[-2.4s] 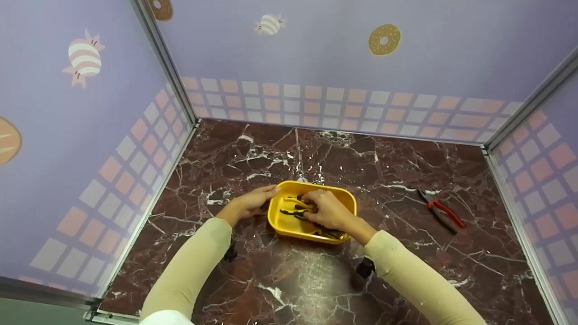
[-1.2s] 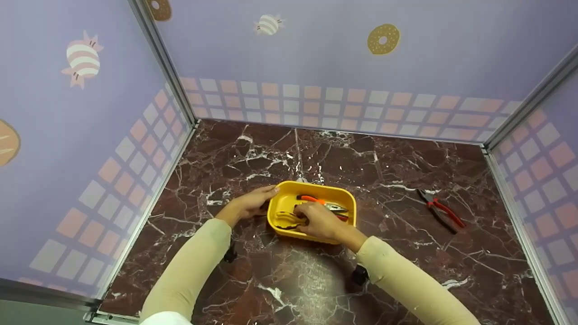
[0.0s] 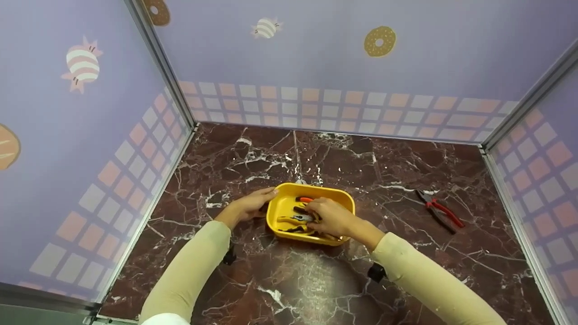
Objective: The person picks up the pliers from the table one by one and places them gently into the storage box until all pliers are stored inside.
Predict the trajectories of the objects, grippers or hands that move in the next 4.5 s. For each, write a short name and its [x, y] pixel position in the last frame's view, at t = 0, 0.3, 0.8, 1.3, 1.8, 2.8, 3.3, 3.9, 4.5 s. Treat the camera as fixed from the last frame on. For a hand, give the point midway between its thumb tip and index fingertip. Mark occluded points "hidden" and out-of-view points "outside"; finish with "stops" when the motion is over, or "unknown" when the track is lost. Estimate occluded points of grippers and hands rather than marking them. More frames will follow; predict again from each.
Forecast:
right hand: [303, 216] [314, 210] [328, 202] [338, 203] [353, 199] [378, 193] [394, 194] [405, 194] [416, 196]

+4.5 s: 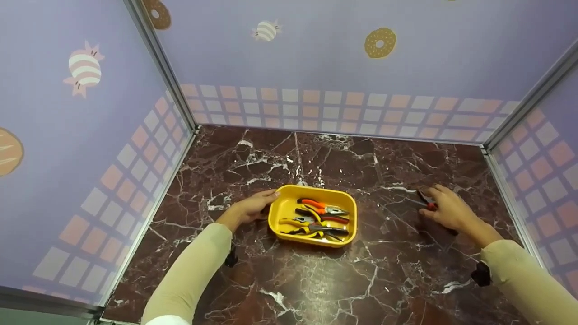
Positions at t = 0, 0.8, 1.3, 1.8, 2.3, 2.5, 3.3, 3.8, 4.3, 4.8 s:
red and black pliers: [432, 205] [440, 206] [444, 207] [445, 207] [444, 208] [444, 207] [441, 206] [441, 206] [439, 206] [434, 204]
right hand: [418, 197] [436, 201] [438, 207] [438, 210] [438, 210] [438, 211] [438, 210] [438, 210] [438, 210] [433, 205]

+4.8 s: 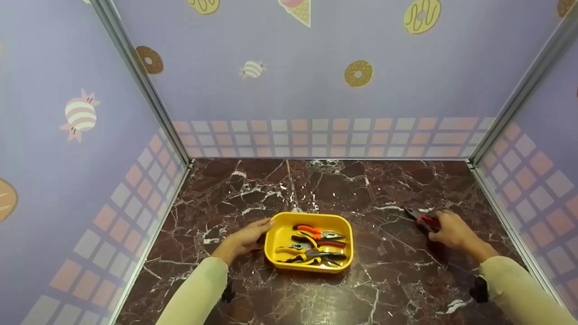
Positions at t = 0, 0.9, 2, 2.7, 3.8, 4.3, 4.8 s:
red and black pliers: [425, 221] [396, 214] [367, 211] [358, 214] [337, 216] [332, 217] [325, 224]
right hand: [426, 222] [399, 215] [372, 212] [362, 213] [343, 216] [337, 216] [330, 221]

